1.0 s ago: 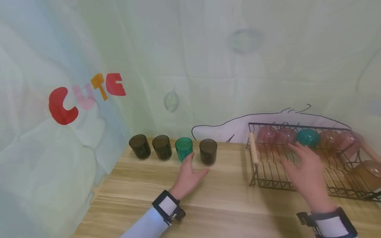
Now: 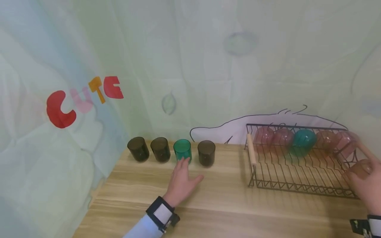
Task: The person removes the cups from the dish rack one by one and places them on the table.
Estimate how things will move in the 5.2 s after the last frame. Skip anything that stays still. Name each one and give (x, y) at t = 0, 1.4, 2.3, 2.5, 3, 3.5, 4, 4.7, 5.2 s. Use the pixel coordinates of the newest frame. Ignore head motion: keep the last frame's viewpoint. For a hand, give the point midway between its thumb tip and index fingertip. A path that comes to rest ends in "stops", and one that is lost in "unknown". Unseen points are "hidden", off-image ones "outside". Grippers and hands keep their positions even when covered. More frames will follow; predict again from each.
amber glass cup: (359, 173) (318, 148) (232, 150) (228, 151) (224, 151) (224, 151) (224, 149) (227, 149) (227, 151)
right hand: (346, 158) (300, 141) (236, 145) (230, 147) (224, 150) (224, 151) (228, 152) (248, 148) (256, 150)

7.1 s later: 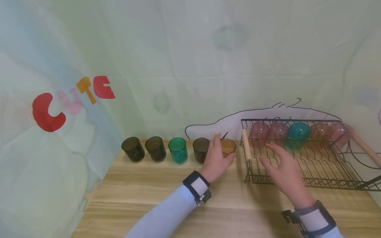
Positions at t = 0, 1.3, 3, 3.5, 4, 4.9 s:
pink glass cup: (339, 135) hidden (335, 134) (329, 128) (322, 121) (227, 144)
left hand: (219, 142) (174, 158) (176, 167) (178, 167) (182, 166) (191, 152)
right hand: (254, 149) (309, 129) (323, 134) unknown

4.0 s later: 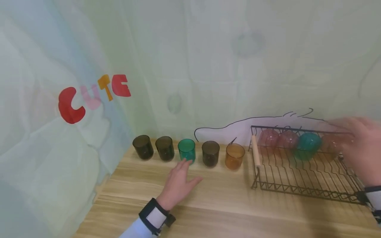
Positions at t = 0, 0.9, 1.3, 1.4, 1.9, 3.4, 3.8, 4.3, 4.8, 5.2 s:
pink glass cup: (335, 130) (238, 147) (232, 150) (232, 150) (230, 152) (163, 147) (147, 157) (138, 163) stops
left hand: (190, 166) (201, 153) (210, 150) (210, 150) (211, 148) (151, 143) (139, 151) (131, 157) (128, 158) (128, 151)
right hand: (317, 128) (241, 145) (235, 149) (235, 149) (232, 154) (279, 146) (281, 149) (284, 151) (284, 152) (294, 146)

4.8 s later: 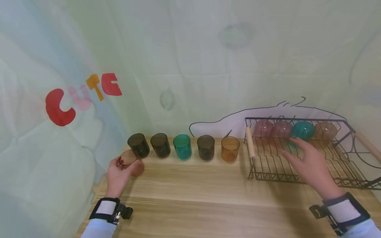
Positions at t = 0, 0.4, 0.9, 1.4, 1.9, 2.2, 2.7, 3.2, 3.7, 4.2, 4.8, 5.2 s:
amber glass cup: (324, 134) (324, 134) (324, 134) (322, 132) (321, 132) (321, 132) (326, 130) (311, 117) (249, 131) (228, 142) (221, 148) (222, 151)
left hand: (123, 157) (123, 150) (156, 152) (177, 159) (180, 161) (180, 162) (183, 161) (186, 158) (188, 149) (198, 146) (206, 145) (207, 145)
right hand: (278, 143) (287, 137) (305, 128) (310, 124) (309, 124) (307, 128) (310, 131) (298, 114) (249, 128) (229, 142) (220, 151) (221, 154)

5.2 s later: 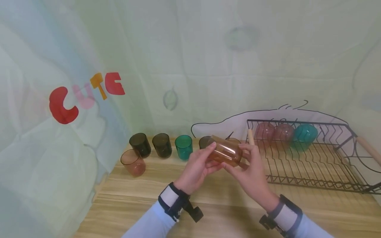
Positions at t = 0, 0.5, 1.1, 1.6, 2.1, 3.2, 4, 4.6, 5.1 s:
amber glass cup: (226, 151) (225, 152) (212, 150) (193, 145) (173, 148) (157, 161) stops
left hand: (209, 146) (208, 144) (202, 143) (184, 139) (166, 143) (150, 156) (146, 156) (156, 150) (190, 158)
right hand: (223, 155) (221, 157) (223, 157) (246, 146) (265, 137) (276, 138) (277, 138) (293, 126) (291, 132)

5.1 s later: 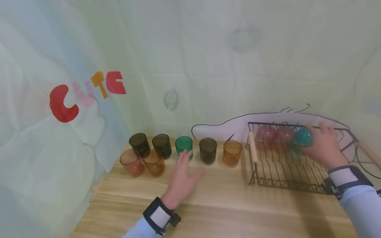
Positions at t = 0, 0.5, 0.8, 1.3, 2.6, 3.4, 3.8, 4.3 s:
teal glass cup: (304, 139) (301, 139) (302, 140) (312, 135) (231, 150) (226, 155) (220, 153) (198, 147)
left hand: (190, 159) (203, 167) (204, 168) (205, 166) (210, 149) (208, 147) (203, 145) (186, 141)
right hand: (292, 135) (288, 135) (291, 135) (305, 129) (232, 148) (226, 157) (226, 158) (246, 145)

